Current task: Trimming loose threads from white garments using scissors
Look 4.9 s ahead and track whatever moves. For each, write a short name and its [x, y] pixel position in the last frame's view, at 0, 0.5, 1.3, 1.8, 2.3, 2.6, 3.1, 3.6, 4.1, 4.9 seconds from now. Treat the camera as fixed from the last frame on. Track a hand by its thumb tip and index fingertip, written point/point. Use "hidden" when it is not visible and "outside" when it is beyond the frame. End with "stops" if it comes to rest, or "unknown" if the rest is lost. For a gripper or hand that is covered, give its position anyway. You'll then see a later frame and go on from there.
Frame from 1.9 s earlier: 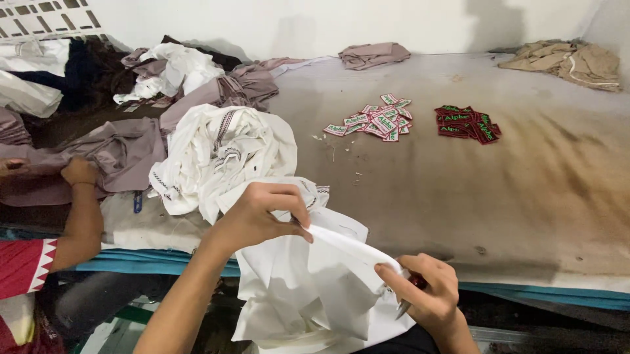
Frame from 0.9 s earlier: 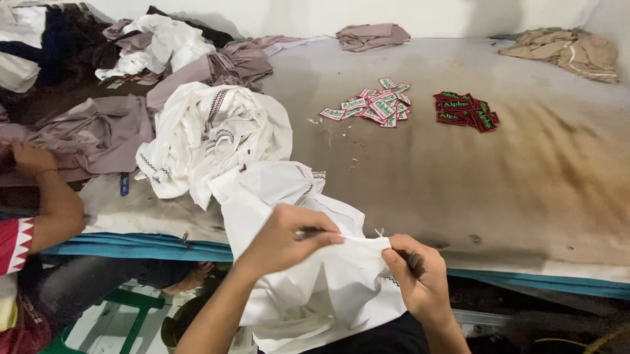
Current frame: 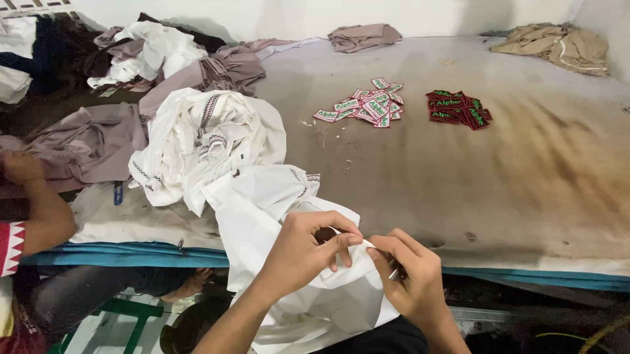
white embroidered shirt: [290, 246] [287, 251] [299, 250] [301, 250] [308, 239] [310, 249] [295, 246] [295, 248] [299, 243] [289, 234]
small metal thread snips: [397, 269] [411, 269] [386, 289] [386, 288] [414, 276] [409, 258] [398, 265] [410, 265] [400, 268] [383, 266]
left hand: [363, 236]/[359, 246] [358, 234]/[362, 239] [369, 276]/[375, 276] [364, 278]/[374, 281] [325, 268]/[327, 268] [292, 262]/[292, 261] [388, 298]/[342, 275] [335, 275]/[341, 275] [306, 276]/[310, 284] [342, 261]/[337, 262]
right hand: [373, 250]/[370, 251] [387, 259]/[411, 259] [393, 287]/[373, 304] [392, 284]/[387, 310] [378, 268]/[387, 241] [381, 255]/[382, 252] [363, 261]/[370, 267] [373, 259]/[382, 266] [363, 266]/[371, 260] [357, 256]/[357, 257]

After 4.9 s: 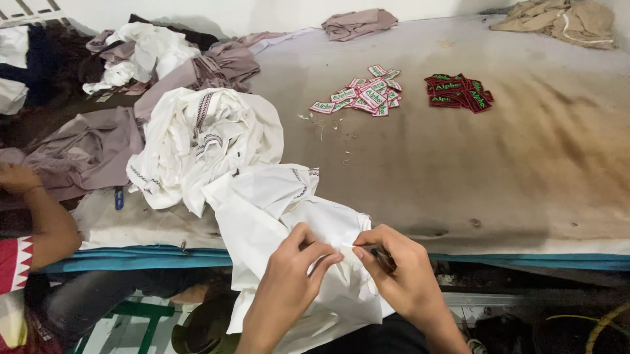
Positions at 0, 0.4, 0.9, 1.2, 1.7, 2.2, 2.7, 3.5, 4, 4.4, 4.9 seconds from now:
white embroidered shirt: [285, 231] [290, 236] [290, 240] [292, 241] [291, 243] [291, 242] [298, 236] [302, 244] [298, 253] [288, 241] [281, 245]
small metal thread snips: [384, 259] [381, 261] [384, 266] [375, 270] [370, 272] [388, 264] [464, 232] [434, 240] [371, 293] [381, 282] [391, 268]
left hand: [341, 256]/[337, 257] [336, 257]/[341, 261] [335, 258]/[341, 266] [352, 275]/[358, 280] [351, 281]/[356, 287] [332, 279]/[334, 285] [316, 268]/[320, 274] [287, 262]/[292, 265] [252, 258]/[257, 267] [349, 289]/[333, 241] [350, 275]/[353, 258]
right hand: [356, 250]/[357, 250] [356, 250]/[358, 255] [372, 277]/[382, 260] [373, 285]/[380, 275] [372, 281]/[377, 284] [353, 264]/[350, 253] [444, 213]/[426, 226] [410, 225]/[399, 224] [349, 280]/[343, 267] [356, 266]/[353, 279] [369, 261]/[373, 279]

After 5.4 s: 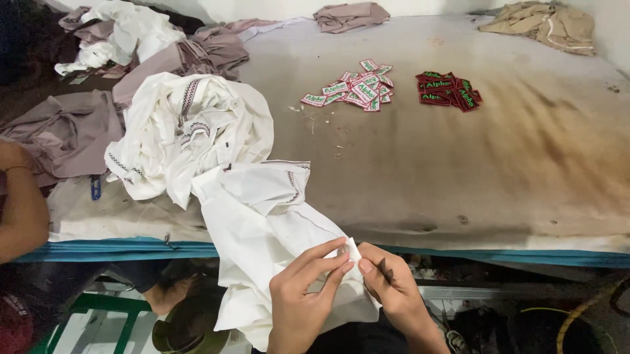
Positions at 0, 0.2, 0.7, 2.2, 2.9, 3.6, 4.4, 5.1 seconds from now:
white embroidered shirt: [276, 241] [275, 240] [293, 245] [297, 239] [291, 241] [298, 246] [289, 246] [288, 244]
small metal thread snips: [386, 271] [390, 266] [404, 250] [431, 237] [430, 243] [437, 249] [434, 256] [421, 263]
left hand: [348, 261]/[349, 260] [337, 258]/[340, 258] [207, 244]/[150, 245] [356, 263]/[351, 265] [347, 252]/[348, 249] [254, 249]/[254, 232] [387, 263]/[380, 249] [376, 256]/[373, 251]
right hand: [360, 261]/[373, 282] [363, 259]/[352, 273] [380, 239]/[380, 259] [407, 229]/[399, 222] [405, 236]/[397, 227] [413, 238]/[407, 230] [410, 247]/[406, 239] [397, 256]/[393, 248]

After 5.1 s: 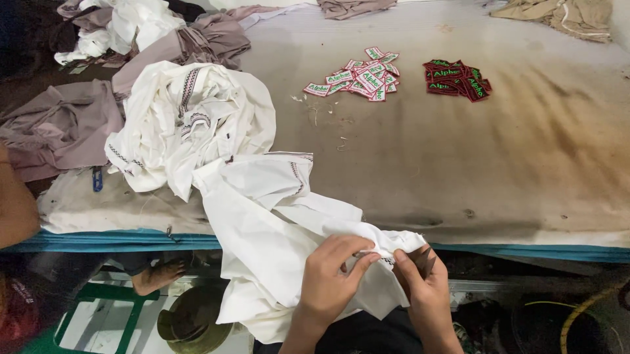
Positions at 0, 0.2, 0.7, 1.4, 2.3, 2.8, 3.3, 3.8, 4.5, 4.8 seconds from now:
white embroidered shirt: [287, 241] [287, 241] [287, 244] [286, 251] [286, 250] [285, 246] [285, 244] [307, 245] [296, 240] [293, 244]
small metal thread snips: [424, 261] [423, 264] [415, 265] [379, 265] [396, 271] [377, 258] [396, 265] [422, 259] [414, 268] [410, 275]
left hand: [378, 254]/[375, 249] [366, 251]/[369, 250] [359, 253]/[362, 251] [364, 265]/[367, 262] [348, 258]/[355, 260] [355, 259]/[363, 269] [348, 257]/[353, 258] [297, 236]/[284, 214] [374, 258]/[379, 254] [371, 255]/[375, 257]
right hand: [399, 254]/[395, 245] [396, 253]/[393, 247] [401, 264]/[420, 248] [378, 275]/[386, 266] [373, 267]/[385, 266] [377, 267]/[383, 258] [373, 261]/[379, 260] [397, 255]/[398, 260] [389, 261]/[389, 265] [388, 267]/[393, 269]

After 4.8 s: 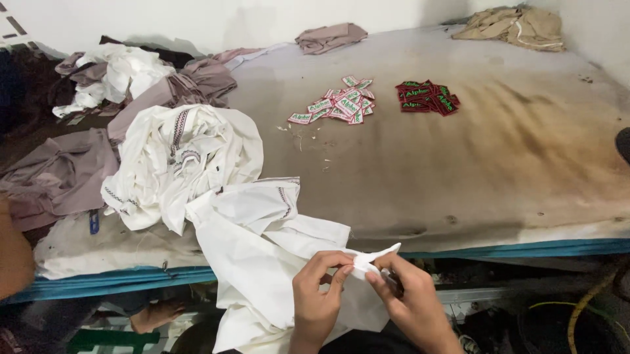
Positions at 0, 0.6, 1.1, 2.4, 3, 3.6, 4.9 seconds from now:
small metal thread snips: [391, 280] [371, 278] [367, 276] [417, 292] [425, 270] [416, 276] [375, 266]
left hand: [350, 264]/[354, 265] [346, 269]/[351, 270] [353, 278]/[359, 277] [230, 275]/[205, 267] [378, 290]/[366, 278] [375, 277]/[370, 268] [371, 274]/[373, 271]
right hand: [370, 274]/[375, 277] [373, 291]/[383, 271] [367, 289]/[377, 288] [399, 294]/[407, 303] [399, 266]/[399, 275] [386, 267]/[382, 276] [390, 282]/[400, 292]

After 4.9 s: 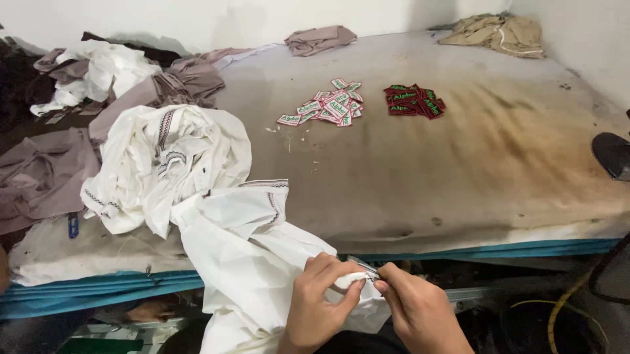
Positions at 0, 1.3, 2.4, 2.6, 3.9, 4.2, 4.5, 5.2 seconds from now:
white embroidered shirt: [266, 261] [257, 261] [269, 280] [259, 280] [241, 285] [251, 284] [258, 286] [238, 276]
small metal thread snips: [365, 268] [376, 288] [340, 255] [337, 239] [297, 220] [312, 220] [307, 250] [329, 272]
left hand: [361, 276]/[363, 274] [311, 236]/[308, 242] [195, 252]/[195, 256] [163, 256]/[172, 253] [277, 234]/[279, 228] [277, 231]/[280, 230] [274, 239]/[277, 240] [281, 256]/[284, 258]
right hand: [380, 284]/[389, 295] [348, 290]/[353, 289] [313, 251]/[312, 257] [309, 235]/[308, 240] [269, 212]/[283, 220] [284, 213]/[294, 218] [290, 270]/[293, 239] [308, 288]/[311, 272]

